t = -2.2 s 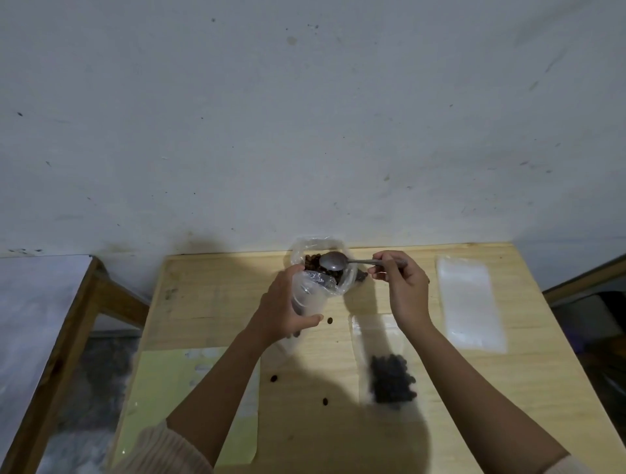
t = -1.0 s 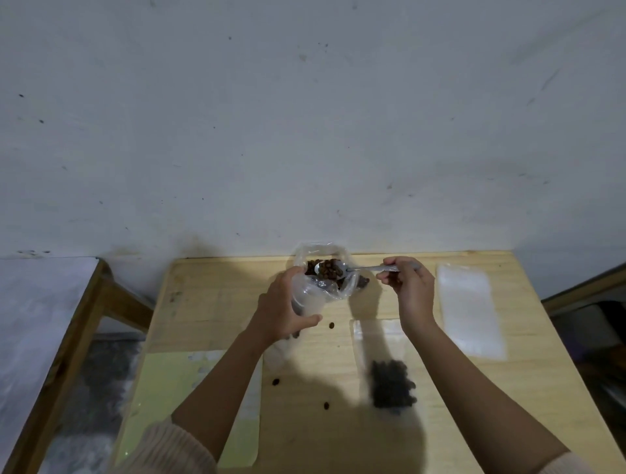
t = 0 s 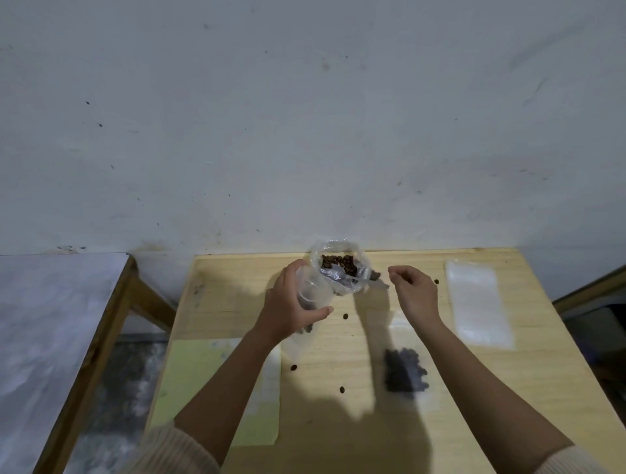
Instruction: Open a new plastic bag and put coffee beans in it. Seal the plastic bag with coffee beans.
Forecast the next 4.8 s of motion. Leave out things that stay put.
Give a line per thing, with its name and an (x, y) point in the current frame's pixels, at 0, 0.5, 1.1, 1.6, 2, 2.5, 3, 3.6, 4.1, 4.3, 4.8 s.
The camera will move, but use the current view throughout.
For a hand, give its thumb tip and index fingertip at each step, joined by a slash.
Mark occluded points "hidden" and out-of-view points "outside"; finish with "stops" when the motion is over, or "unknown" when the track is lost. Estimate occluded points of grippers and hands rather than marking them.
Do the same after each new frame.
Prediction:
clear zip plastic bag: (309, 308) (328, 298) (353, 279) (358, 283) (365, 296) (383, 301) (414, 335) (407, 373) (405, 361) stops
left hand: (335, 311)/(309, 263) (356, 300)/(326, 247) (347, 236)/(346, 229) (359, 244)/(359, 238) (369, 257)/(369, 248) (374, 259)/(371, 251) (413, 295)/(406, 281) (394, 338)/(383, 327) (396, 325)/(387, 310) (450, 315)/(444, 302) (476, 310)/(456, 292)
right hand: (394, 275)/(385, 271) (344, 283)/(344, 290) (373, 249)/(378, 242) (372, 249)/(368, 249) (372, 259)/(378, 265) (410, 273)/(409, 272) (437, 299)/(438, 303) (429, 341)/(437, 341) (436, 323)/(435, 313) (484, 311)/(482, 299) (507, 312)/(506, 297)

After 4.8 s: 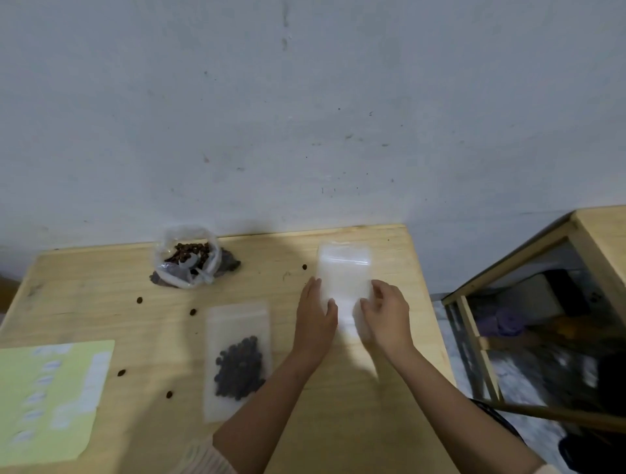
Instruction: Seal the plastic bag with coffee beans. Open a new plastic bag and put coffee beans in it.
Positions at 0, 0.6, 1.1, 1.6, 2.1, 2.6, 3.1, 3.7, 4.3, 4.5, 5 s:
clear zip plastic bag: (345, 286) (328, 268) (131, 269) (20, 274) (22, 289) (67, 288) (112, 294) (90, 293) (79, 281) (75, 285) (34, 296)
left hand: (329, 299)/(318, 279) (307, 259)/(286, 228) (102, 236)/(107, 225) (27, 263)/(34, 243) (31, 280)/(46, 255) (75, 273)/(80, 262) (102, 280)/(95, 298) (92, 273)/(101, 288) (86, 300)/(75, 255) (99, 334)/(41, 224) (100, 317)/(49, 238)
right hand: (365, 299)/(371, 281) (361, 245)/(358, 218) (173, 235)/(168, 213) (29, 231)/(48, 230) (35, 243)/(51, 245) (96, 256)/(75, 268) (158, 276)/(154, 286) (113, 270)/(105, 278) (140, 261)/(109, 269) (118, 274)/(95, 285) (58, 292)/(40, 292)

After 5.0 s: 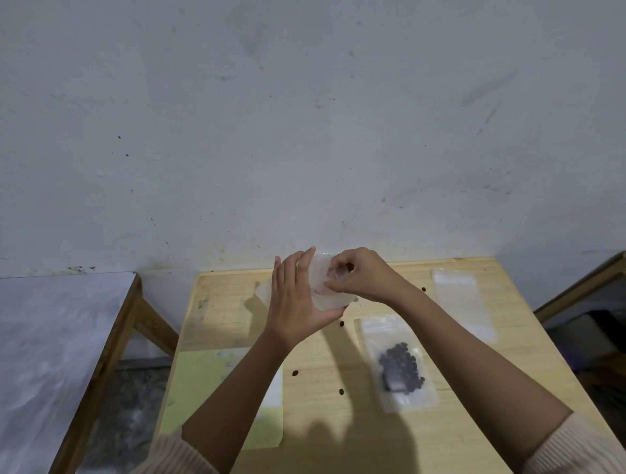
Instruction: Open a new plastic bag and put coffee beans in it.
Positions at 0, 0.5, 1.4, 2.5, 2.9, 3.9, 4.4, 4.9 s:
metal spoon: hidden hidden (352, 257) (368, 271) (374, 264) (366, 274) (376, 266) (378, 259)
clear zip plastic bag: (319, 283) (318, 291) (318, 302) (336, 298) (332, 300) (334, 308) (333, 306) (332, 304)
left hand: (350, 303)/(312, 246) (339, 312)/(305, 250) (341, 314)/(313, 268) (356, 314)/(337, 261) (348, 315)/(327, 267) (353, 320)/(329, 273) (351, 318)/(328, 272) (351, 315)/(327, 270)
right hand: (324, 283)/(328, 280) (321, 284)/(317, 283) (364, 253)/(360, 252) (383, 273)/(377, 272) (402, 261)/(397, 259) (379, 279)/(374, 274) (404, 267)/(397, 263) (401, 253)/(393, 256)

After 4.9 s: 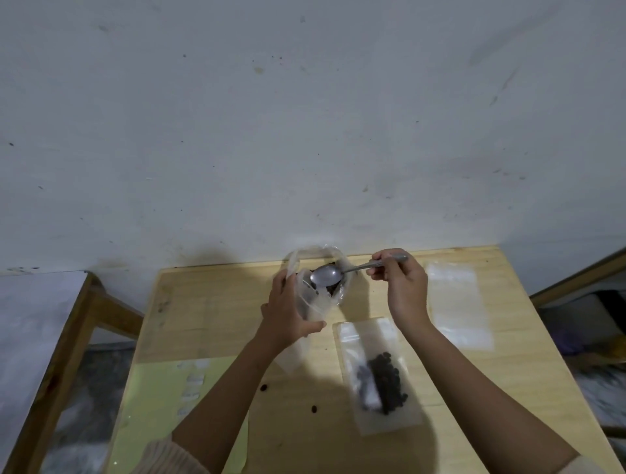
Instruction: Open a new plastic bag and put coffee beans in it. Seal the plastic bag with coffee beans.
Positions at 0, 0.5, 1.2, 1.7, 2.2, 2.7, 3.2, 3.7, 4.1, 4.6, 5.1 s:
metal spoon: (354, 268) (346, 276) (361, 270) (359, 268) (330, 287) hidden hidden hidden hidden hidden hidden
clear zip plastic bag: (305, 311) (304, 318) (305, 315) (302, 312) (284, 319) (284, 318) (296, 324) (310, 326) (317, 318) (324, 333) (319, 323)
left hand: (326, 325)/(300, 270) (329, 334)/(301, 273) (331, 330)/(300, 275) (326, 329)/(294, 273) (308, 335)/(273, 277) (319, 326)/(271, 264) (269, 293)/(270, 280) (283, 284)/(286, 282) (287, 288)/(294, 292) (308, 305)/(307, 308) (292, 291)/(294, 280)
right hand: (385, 256)/(374, 260) (363, 272)/(354, 272) (398, 266)/(390, 264) (397, 261)/(386, 263) (352, 286)/(342, 288) (292, 308)/(294, 309) (311, 290)/(309, 299) (335, 297)/(331, 286) (339, 298)/(338, 289) (318, 307)/(322, 297) (345, 287)/(346, 288)

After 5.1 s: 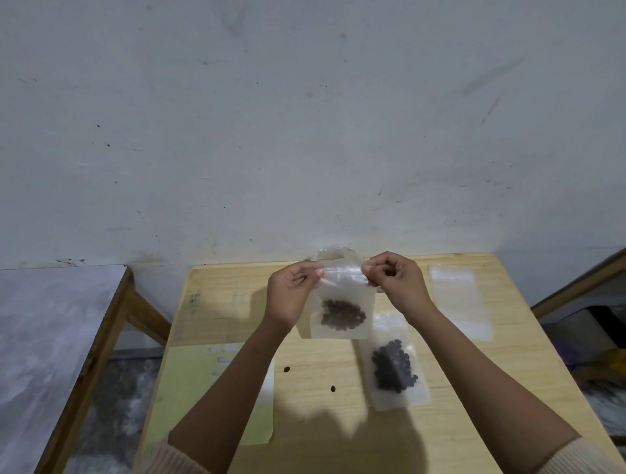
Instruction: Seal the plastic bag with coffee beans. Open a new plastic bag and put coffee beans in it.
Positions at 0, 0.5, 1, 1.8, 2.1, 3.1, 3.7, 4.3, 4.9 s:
clear zip plastic bag: (342, 301) (367, 315) (394, 360) stops
clear zip plastic bag: (461, 302) (461, 302) (461, 302) (461, 302) (461, 302) (422, 288) (321, 290) (319, 286) (332, 285)
left hand: (320, 273)/(322, 264) (347, 282)/(350, 271) (372, 327)/(367, 317) (443, 304)/(435, 296) (457, 308)/(436, 291) (398, 255)/(399, 247) (315, 271)/(316, 262) (320, 281)/(319, 268) (328, 281)/(329, 276)
right hand: (365, 270)/(365, 271) (381, 291)/(381, 288) (408, 324)/(419, 316) (459, 301)/(454, 293) (478, 305)/(472, 292) (429, 259)/(424, 237) (318, 260)/(318, 261) (322, 260)/(320, 261) (338, 273)/(336, 278)

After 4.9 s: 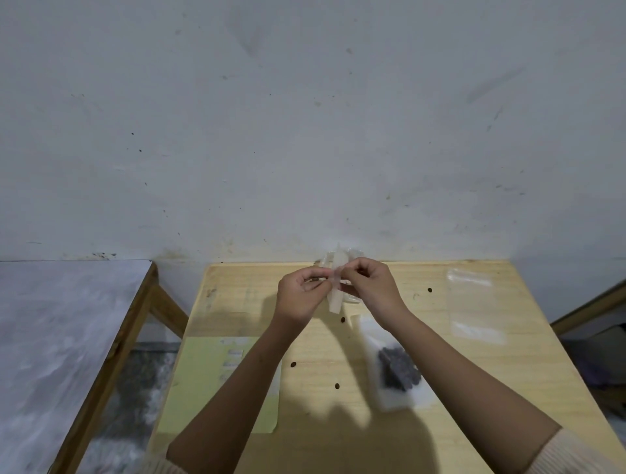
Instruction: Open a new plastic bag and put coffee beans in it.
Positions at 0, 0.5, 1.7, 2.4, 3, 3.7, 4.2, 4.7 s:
metal spoon: hidden hidden hidden hidden hidden (354, 287) (354, 266) (370, 263)
clear zip plastic bag: (336, 283) (339, 284) (332, 273) (328, 281) (302, 291) (321, 296) (327, 306) (325, 300)
left hand: (332, 279)/(334, 274) (325, 280)/(324, 292) (359, 301)/(316, 230) (349, 301)/(320, 245) (320, 300)/(301, 261) (344, 303)/(326, 272) (351, 300)/(331, 270) (346, 295)/(327, 263)
right hand: (342, 272)/(340, 276) (349, 275)/(347, 280) (350, 261)/(331, 267) (329, 284)/(327, 273) (302, 288)/(301, 274) (370, 289)/(375, 293) (365, 259)/(358, 259) (382, 269)/(374, 261)

